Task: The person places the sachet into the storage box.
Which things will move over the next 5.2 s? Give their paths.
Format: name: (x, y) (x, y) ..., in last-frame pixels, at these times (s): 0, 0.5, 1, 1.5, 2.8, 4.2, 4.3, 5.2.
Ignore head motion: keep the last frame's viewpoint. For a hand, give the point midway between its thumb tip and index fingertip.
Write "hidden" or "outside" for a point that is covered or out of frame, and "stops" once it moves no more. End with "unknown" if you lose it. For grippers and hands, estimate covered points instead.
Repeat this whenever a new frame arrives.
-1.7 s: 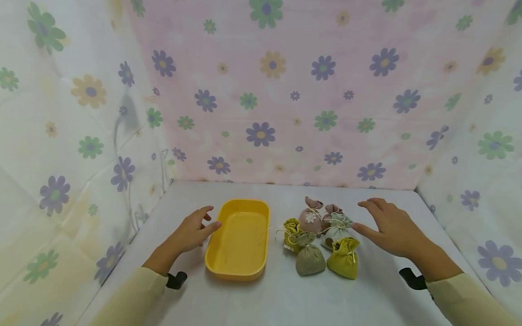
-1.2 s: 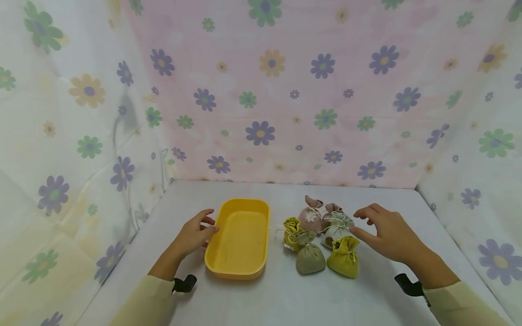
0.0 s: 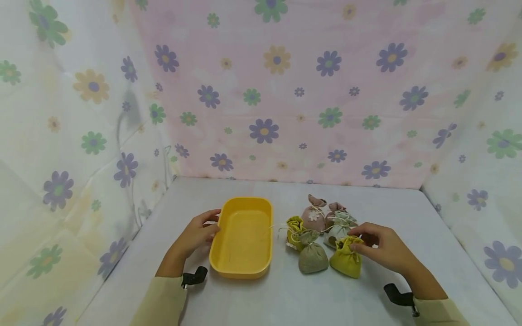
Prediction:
yellow-green drawstring sachet: (346, 259) (346, 259) (346, 259) (344, 258) (328, 238) (282, 219) (279, 219) (254, 215)
right hand: (343, 239) (342, 241) (342, 243) (342, 242) (327, 221) (277, 203) (273, 202) (246, 199)

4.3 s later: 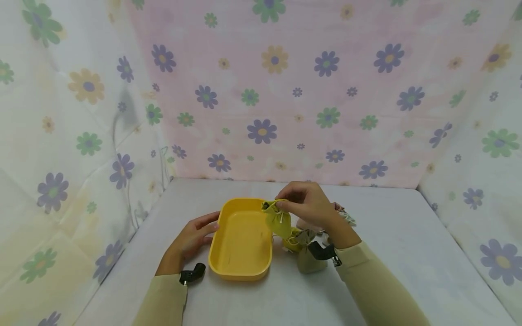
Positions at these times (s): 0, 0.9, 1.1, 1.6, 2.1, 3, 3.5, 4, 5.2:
yellow-green drawstring sachet: (278, 220) (253, 216) (249, 215) (242, 218) stops
right hand: (272, 203) (244, 200) (240, 200) (235, 202) (234, 206) (240, 203) (249, 201) (258, 205) (277, 221)

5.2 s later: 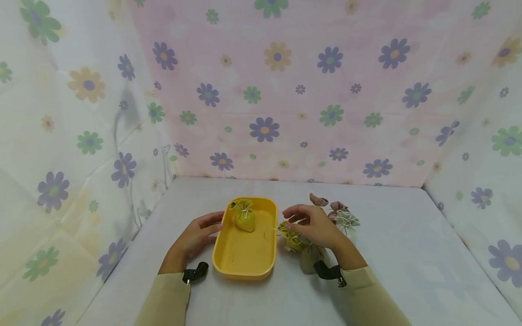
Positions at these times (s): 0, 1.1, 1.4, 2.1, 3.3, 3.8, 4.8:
yellow-green drawstring sachet: (293, 238) (293, 239) (293, 238) (292, 238) (288, 228) (285, 223) (276, 214)
right hand: (279, 221) (282, 229) (284, 228) (287, 225) (280, 210) (278, 205) (270, 195)

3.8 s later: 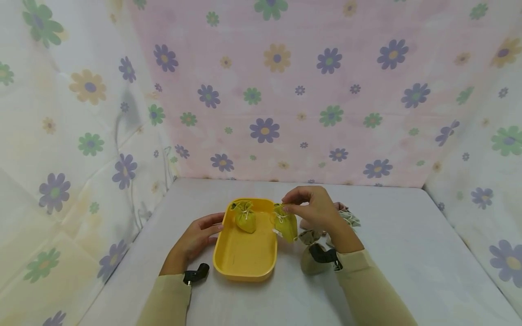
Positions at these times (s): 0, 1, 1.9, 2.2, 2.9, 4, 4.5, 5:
yellow-green drawstring sachet: (285, 224) (276, 214) (269, 212) (266, 211) (265, 217) stops
right hand: (278, 206) (270, 195) (261, 193) (261, 193) (260, 199) (261, 200) (272, 202) (288, 212)

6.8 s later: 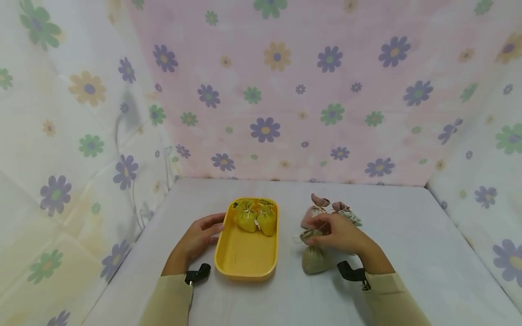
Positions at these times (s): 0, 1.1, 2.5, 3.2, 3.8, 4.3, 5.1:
olive-gray drawstring sachet: (315, 256) (316, 256) (306, 242) (298, 229) (287, 224) (272, 221) (254, 227)
right hand: (303, 232) (306, 236) (301, 226) (294, 216) (281, 210) (267, 208) (246, 214)

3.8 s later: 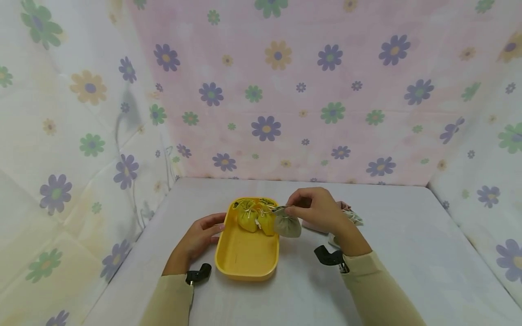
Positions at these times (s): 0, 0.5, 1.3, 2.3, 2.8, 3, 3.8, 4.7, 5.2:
olive-gray drawstring sachet: (287, 224) (273, 221) (254, 227) (247, 235) stops
pale mint sachet with flower: (338, 239) (338, 239) (338, 239) (338, 239) (340, 239) (341, 236) (301, 213) (267, 222) (265, 224)
right hand: (281, 210) (268, 208) (246, 214) (243, 219) (324, 204) (332, 211) (296, 199) (259, 206) (258, 207)

